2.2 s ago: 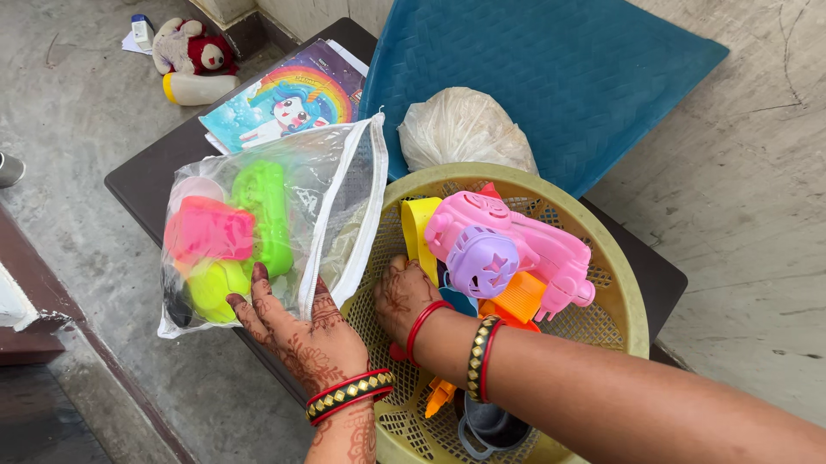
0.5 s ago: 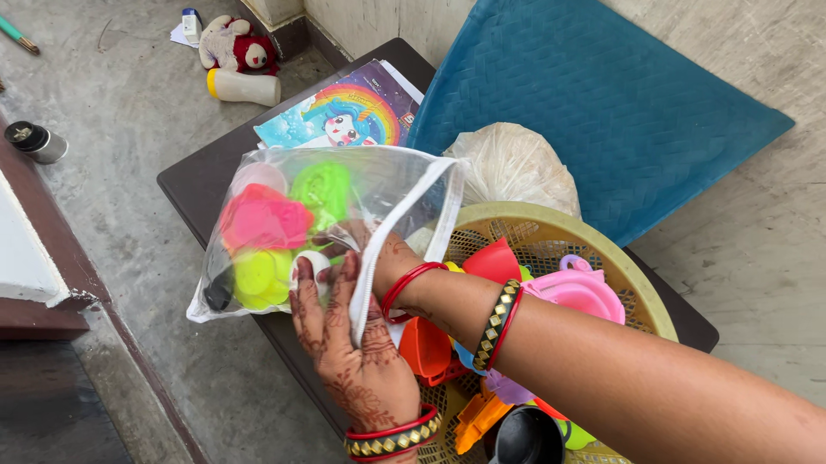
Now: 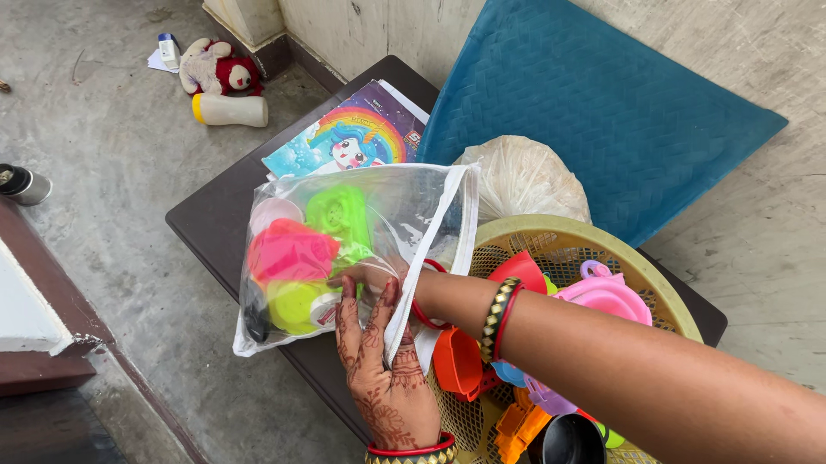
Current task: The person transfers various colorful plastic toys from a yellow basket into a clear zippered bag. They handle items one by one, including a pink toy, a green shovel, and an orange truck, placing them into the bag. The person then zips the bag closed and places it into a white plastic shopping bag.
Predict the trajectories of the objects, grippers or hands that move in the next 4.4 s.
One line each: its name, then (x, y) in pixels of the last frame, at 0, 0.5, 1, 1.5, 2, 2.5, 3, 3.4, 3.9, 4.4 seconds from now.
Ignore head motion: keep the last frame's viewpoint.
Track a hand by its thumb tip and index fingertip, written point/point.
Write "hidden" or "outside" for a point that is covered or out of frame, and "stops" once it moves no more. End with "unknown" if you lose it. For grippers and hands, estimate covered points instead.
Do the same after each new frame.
clear zippered bag: (355, 251) (356, 249) (343, 248) (352, 252) (366, 266) (362, 270) (364, 281) (361, 280) (382, 288) (374, 317)
small white round container: (325, 311) (333, 336) stops
orange square toy pot: (457, 363) (457, 363) (457, 363) (476, 368) (493, 373) (508, 377) (502, 379) (506, 378) (503, 350) (433, 336)
left hand: (404, 326)/(391, 288) (418, 311)/(396, 274) (414, 312)/(397, 269) (410, 319)/(400, 284) (422, 329)/(411, 298) (422, 335)/(410, 300) (431, 339)/(414, 305) (436, 338)/(417, 306) (433, 344)/(419, 316) (417, 356)/(401, 318)
right hand: (357, 293)/(349, 281) (432, 283)/(431, 284) (428, 350)/(435, 347) (429, 400)/(429, 381) (456, 404)/(448, 392) (487, 432)/(477, 418) (488, 438)/(471, 415) (493, 440)/(477, 419) (530, 321)/(518, 301) (451, 317)/(435, 296)

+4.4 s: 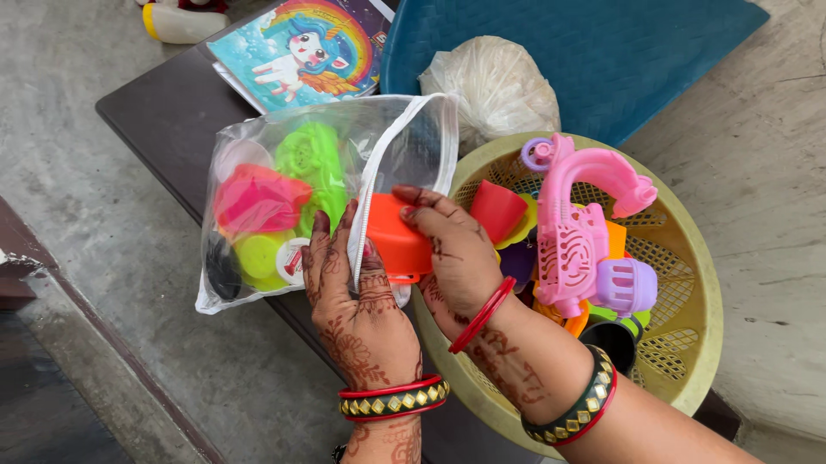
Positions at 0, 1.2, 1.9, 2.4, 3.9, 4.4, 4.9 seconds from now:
clear zippered bag: (323, 200) (313, 198) (329, 181) (390, 120) (390, 146) (384, 128) (367, 107)
orange square toy pot: (394, 237) (359, 163) stops
yellow toy mixer base with red jug: (501, 213) (501, 213) (501, 213) (501, 213) (504, 268) (529, 181) (446, 161)
left hand: (371, 246)/(355, 206) (368, 247)/(354, 216) (381, 220)/(340, 194) (400, 184)/(379, 167) (416, 239)/(378, 177) (427, 190)/(400, 112) (423, 128)/(415, 77)
right hand: (414, 216)/(399, 195) (352, 223)/(349, 174) (418, 292)/(393, 244) (465, 247)/(453, 226) (522, 256)/(507, 215) (544, 162)/(537, 141) (460, 133)/(451, 105)

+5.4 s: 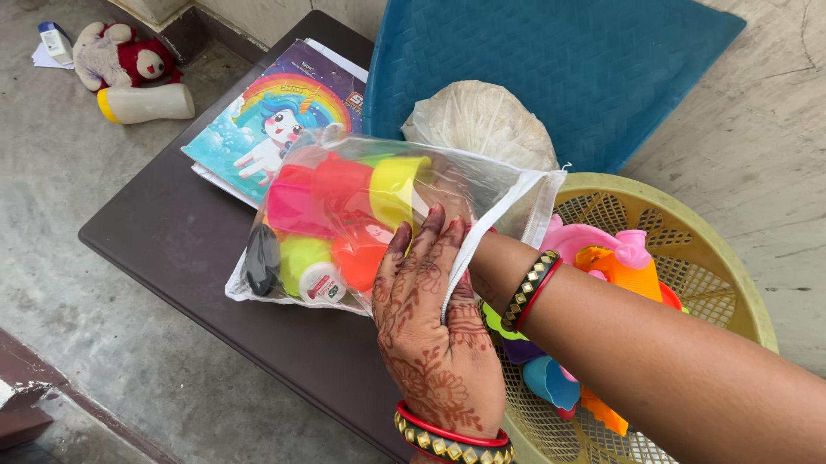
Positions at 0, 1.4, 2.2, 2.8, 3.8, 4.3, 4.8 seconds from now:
clear zippered bag: (387, 219) (365, 240) (399, 252) (408, 270) stops
yellow toy mixer base with red jug: (381, 189) (341, 229) (370, 250) stops
pink toy scooter: (587, 251) (587, 251) (587, 251) (584, 261) (691, 209) (642, 204) (699, 200)
left hand: (463, 266)/(455, 217) (477, 303)/(472, 247) (496, 305)/(467, 239) (571, 281)/(527, 257) (642, 246)/(615, 215) (593, 249)/(563, 224) (634, 299)/(587, 244)
right hand: (389, 210)/(388, 194) (458, 289)/(406, 250) (515, 312)/(484, 297) (607, 335)/(590, 285) (735, 295)/(761, 222) (699, 273)/(741, 163) (685, 257)/(733, 190)

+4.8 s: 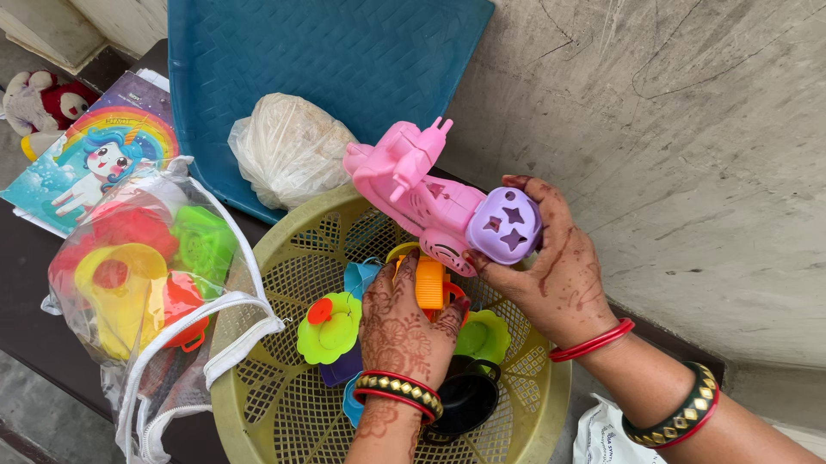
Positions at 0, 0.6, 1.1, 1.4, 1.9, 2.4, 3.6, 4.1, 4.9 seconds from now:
pink toy scooter: (432, 200) (401, 213) (414, 219) (414, 227) (396, 219) (354, 251) stops
orange toy excavator: (430, 284) (355, 318) (356, 323) (360, 324) (354, 325) (368, 317) (424, 258) (391, 267) (411, 291)
orange-red toy frying pan: (452, 302) (395, 343) (400, 333) (416, 335) (427, 347) (453, 377) (375, 370) (350, 373) (350, 373)
left hand: (461, 306)/(409, 251) (369, 331)/(337, 296) (371, 320)/(318, 285) (384, 314)/(327, 273) (389, 321)/(344, 276) (426, 335)/(386, 266) (376, 371)/(361, 330) (468, 360)/(431, 304) (471, 319)/(464, 296)
right hand: (471, 259)/(513, 183) (458, 285)/(500, 209) (454, 284)/(485, 213) (439, 299)/(464, 223) (421, 304)/(438, 227) (463, 327)/(438, 242) (509, 216)/(512, 174) (477, 232)/(495, 198) (468, 336)/(505, 264)

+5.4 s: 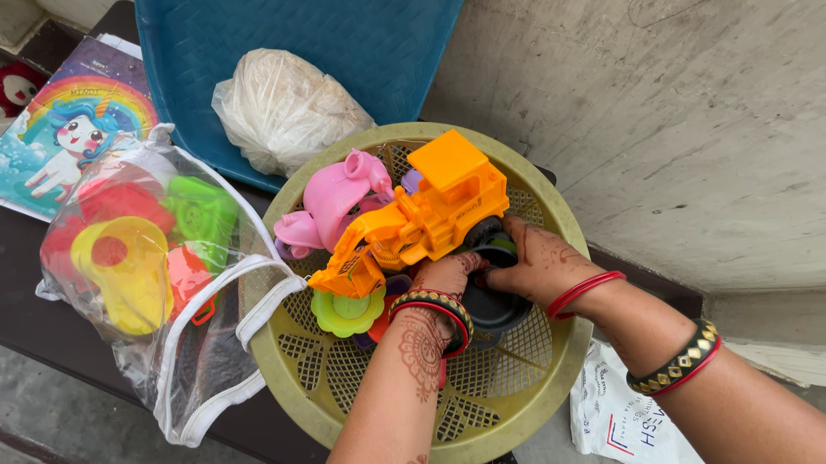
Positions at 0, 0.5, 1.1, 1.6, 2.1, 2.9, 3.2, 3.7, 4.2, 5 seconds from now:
clear zippered bag: (164, 271) (164, 271) (164, 271) (164, 271) (164, 271) (164, 271) (164, 271) (142, 301) (89, 331) (106, 303)
black toy pot with green plate: (494, 294) (485, 294) (515, 266) (535, 244) (538, 265) (491, 278) (420, 289) (304, 308) (274, 345) (296, 236)
left hand: (476, 247)/(482, 242) (436, 246)/(441, 241) (466, 243)/(456, 227) (484, 217)/(483, 212) (526, 224)/(495, 235) (511, 244)/(503, 218) (408, 267)/(394, 242) (243, 296)/(276, 278) (289, 308)/(241, 267) (279, 318)/(234, 274)
right hand: (485, 279)/(494, 231) (511, 257)/(498, 236) (509, 237)/(505, 210) (530, 233)/(536, 189) (539, 243)/(529, 252) (522, 274)/(499, 274) (477, 266)/(468, 244) (358, 291)/(363, 254) (354, 321)/(351, 292) (402, 248)/(378, 256)

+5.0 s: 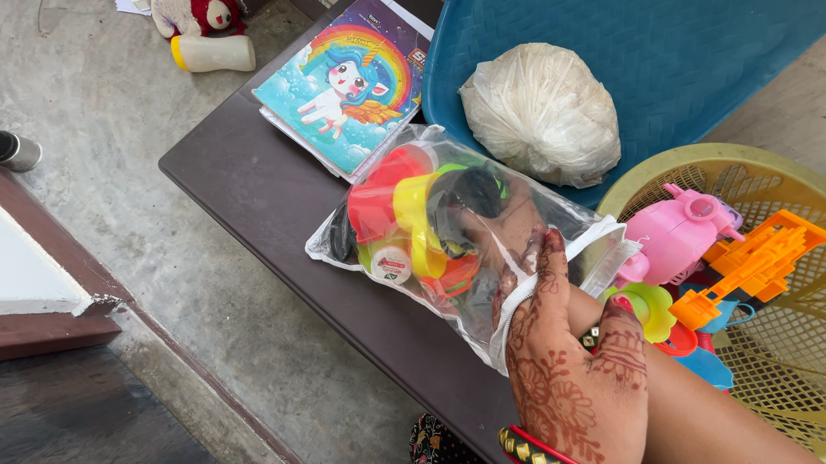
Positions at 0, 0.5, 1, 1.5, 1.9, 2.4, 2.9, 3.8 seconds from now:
clear zippered bag: (458, 238) (445, 252) (474, 248) (475, 236) (475, 237) (468, 246) stops
black toy pot with green plate: (465, 206) (446, 207) (461, 190) (467, 192) (495, 194) stops
blue toy cups with purple and red scoop: (707, 354) (707, 354) (707, 354) (707, 354) (707, 354) (682, 346) (657, 306) (715, 329)
left hand: (592, 298)/(542, 242) (594, 307)/(562, 266) (592, 306)/(580, 281) (568, 253)/(518, 230) (638, 278)/(571, 243) (685, 388)/(642, 316) (657, 372)/(633, 303) (782, 379)/(648, 289)
right hand: (552, 247)/(518, 246) (515, 213)/(503, 207) (484, 222)/(504, 189) (498, 234)/(495, 188) (598, 302)/(572, 260) (693, 369)/(668, 306) (643, 353)/(625, 281) (720, 327)/(673, 316)

